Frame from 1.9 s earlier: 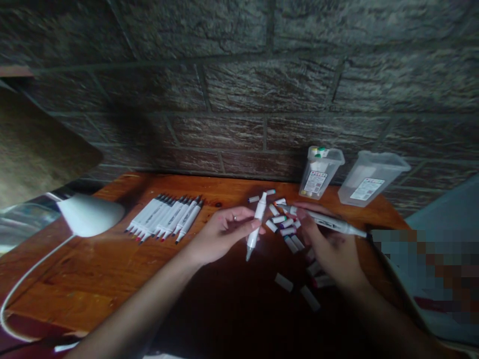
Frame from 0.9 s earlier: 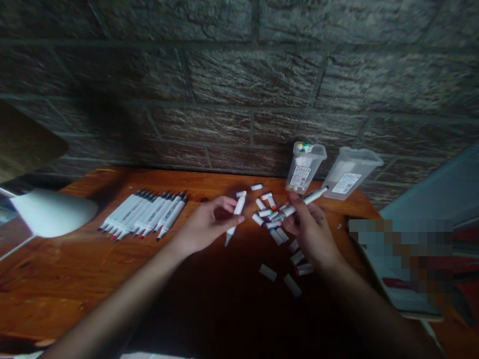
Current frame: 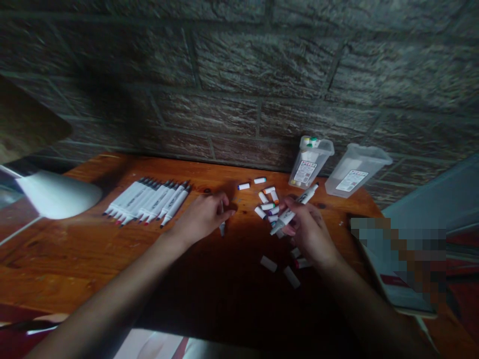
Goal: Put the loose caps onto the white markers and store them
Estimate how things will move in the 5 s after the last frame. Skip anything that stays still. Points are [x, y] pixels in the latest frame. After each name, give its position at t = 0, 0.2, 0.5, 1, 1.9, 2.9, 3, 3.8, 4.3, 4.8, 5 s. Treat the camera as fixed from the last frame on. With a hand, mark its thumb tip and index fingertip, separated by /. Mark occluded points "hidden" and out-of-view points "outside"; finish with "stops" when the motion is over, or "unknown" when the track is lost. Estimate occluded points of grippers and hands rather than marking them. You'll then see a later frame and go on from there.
white dual-tip marker: [295, 209] [301, 204] [279, 224] [296, 204] [253, 197] [250, 193] [251, 194] [245, 194] [250, 183] [242, 171] [242, 172]
white marker cap with pink end: hidden hidden hidden hidden [279, 209] [280, 195] [286, 195] [279, 204] [276, 208] [285, 191] [285, 191]
left hand: [235, 211]/[229, 213] [234, 205]/[225, 209] [249, 190]/[247, 203] [258, 194]/[259, 199] [253, 180]/[244, 193] [249, 178]/[243, 187] [248, 177]/[242, 186] [242, 175]/[243, 185] [242, 176]/[243, 183] [233, 170]/[230, 182] [234, 171]/[230, 182]
right hand: [286, 197]/[279, 211] [289, 194]/[285, 206] [264, 218]/[268, 232] [287, 197]/[280, 216] [285, 206]/[283, 210] [288, 199]/[287, 197] [292, 197]/[291, 194] [285, 202]/[284, 200] [281, 211]/[279, 209] [292, 193]/[292, 193] [292, 191]/[293, 192]

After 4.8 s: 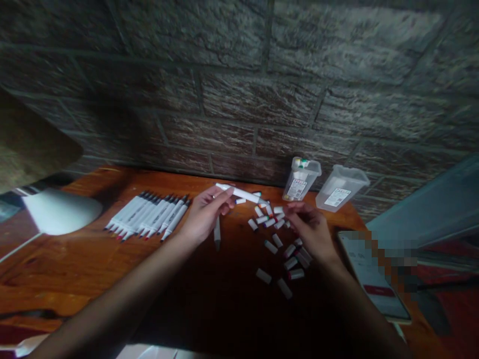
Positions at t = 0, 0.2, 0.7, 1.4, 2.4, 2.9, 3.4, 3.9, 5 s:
white dual-tip marker: [241, 194] [241, 195] [239, 204] [262, 237] [307, 213] [304, 235] [312, 230] [307, 234] [305, 213]
white marker cap with pink end: [279, 210] [279, 210] [265, 232] [262, 211] [254, 218] [255, 229] [254, 229] [253, 228] [252, 225]
left hand: [234, 194]/[230, 204] [234, 195]/[231, 204] [233, 193]/[231, 205] [259, 233]/[264, 227] [256, 227]/[258, 216] [259, 234]/[265, 225] [258, 233]/[264, 228] [258, 233]/[265, 228] [256, 232]/[263, 223]
right hand: [285, 213]/[285, 212] [284, 212]/[286, 212] [270, 228]/[268, 227] [267, 226]/[263, 225] [294, 219]/[284, 216] [278, 231]/[278, 227] [287, 225]/[287, 224] [281, 229]/[281, 228] [289, 215]/[287, 211]

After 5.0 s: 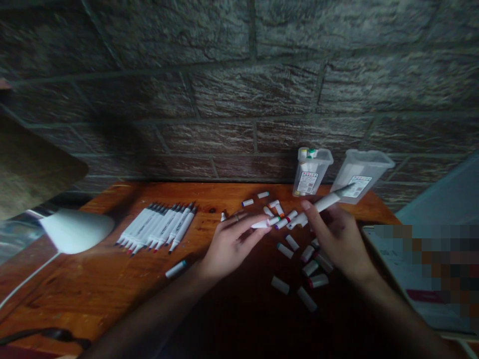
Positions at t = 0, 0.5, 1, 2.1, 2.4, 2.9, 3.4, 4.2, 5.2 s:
white dual-tip marker: [320, 205] [336, 209] [312, 226] [314, 229] [328, 205] [303, 218] [287, 238] stops
left hand: [266, 232]/[272, 221] [267, 233]/[271, 222] [267, 233]/[272, 222] [265, 234]/[271, 223] [267, 234]/[271, 220] [272, 241]/[271, 230] [278, 261]/[279, 255] [274, 244]/[277, 246] [279, 258]/[284, 258]
right hand: [301, 209]/[299, 206] [314, 209]/[305, 201] [287, 233]/[281, 227] [292, 229]/[287, 225] [308, 208]/[301, 215] [285, 226]/[284, 221] [274, 238]/[283, 254] [279, 238]/[271, 241] [275, 240]/[285, 252]

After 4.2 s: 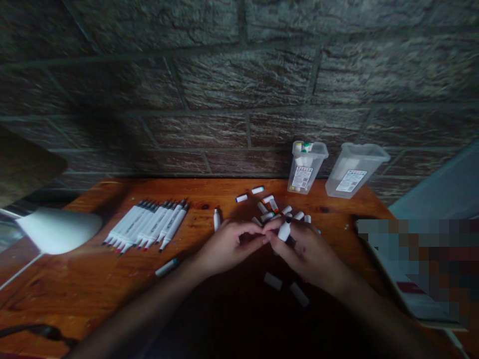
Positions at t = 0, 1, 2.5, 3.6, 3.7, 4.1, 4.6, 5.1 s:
white dual-tip marker: [284, 232] [283, 233] [280, 236] [279, 237] [279, 237] [278, 239] [277, 242] [281, 230]
left hand: [267, 241]/[270, 242] [272, 255]/[277, 254] [272, 258]/[275, 254] [272, 258]/[274, 254] [272, 258]/[274, 253] [272, 261]/[270, 257] [271, 261]/[269, 260] [269, 258]/[273, 252]
right hand: [272, 235]/[264, 238] [267, 237]/[278, 249] [264, 237]/[271, 248] [263, 242]/[269, 250] [264, 243]/[269, 250] [264, 244]/[268, 249] [263, 247]/[266, 249] [267, 233]/[270, 237]

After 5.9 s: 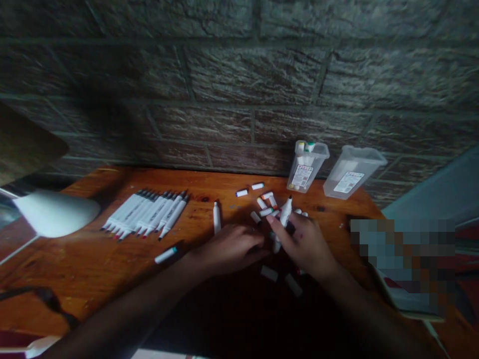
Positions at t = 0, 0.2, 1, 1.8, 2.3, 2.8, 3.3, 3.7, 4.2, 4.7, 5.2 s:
white dual-tip marker: [283, 220] [288, 230] [285, 222] [283, 224] [280, 226] [277, 229] stops
left hand: [266, 259]/[257, 262] [265, 261]/[256, 265] [266, 256]/[254, 259] [264, 247]/[265, 244] [264, 248]/[266, 244] [263, 253]/[268, 245] [262, 255]/[263, 251] [261, 255]/[262, 251] [262, 255]/[264, 249] [260, 258]/[260, 254] [261, 258]/[261, 253]
right hand: [269, 226]/[272, 232] [273, 222]/[273, 229] [273, 221]/[273, 227] [274, 220]/[272, 224] [269, 224]/[270, 229] [266, 231]/[267, 234] [262, 240]/[267, 243] [261, 239]/[268, 244] [262, 236]/[271, 244] [260, 240]/[268, 246] [260, 240]/[268, 245]

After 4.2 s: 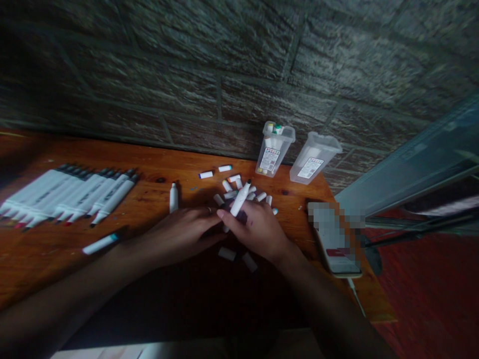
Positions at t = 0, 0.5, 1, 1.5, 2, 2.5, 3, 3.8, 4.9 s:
white dual-tip marker: [238, 203] [235, 207] [236, 205] [236, 204] [252, 196] [248, 197] [262, 203] [266, 204] [238, 215]
white marker cap with pink end: hidden hidden hidden hidden [230, 213] [226, 217] [228, 215] [233, 203] [205, 229]
left hand: [222, 233]/[227, 227] [221, 236]/[222, 233] [221, 236]/[223, 231] [222, 235]/[226, 228] [227, 228]/[223, 216] [231, 229]/[226, 229] [230, 225]/[224, 228] [207, 187]/[224, 210] [215, 194]/[208, 234]
right hand: [221, 213]/[232, 221] [218, 218]/[229, 223] [219, 217]/[228, 223] [222, 211]/[230, 218] [237, 196]/[240, 197] [237, 197]/[239, 213] [246, 192]/[248, 213] [260, 187]/[260, 214] [251, 193]/[241, 213]

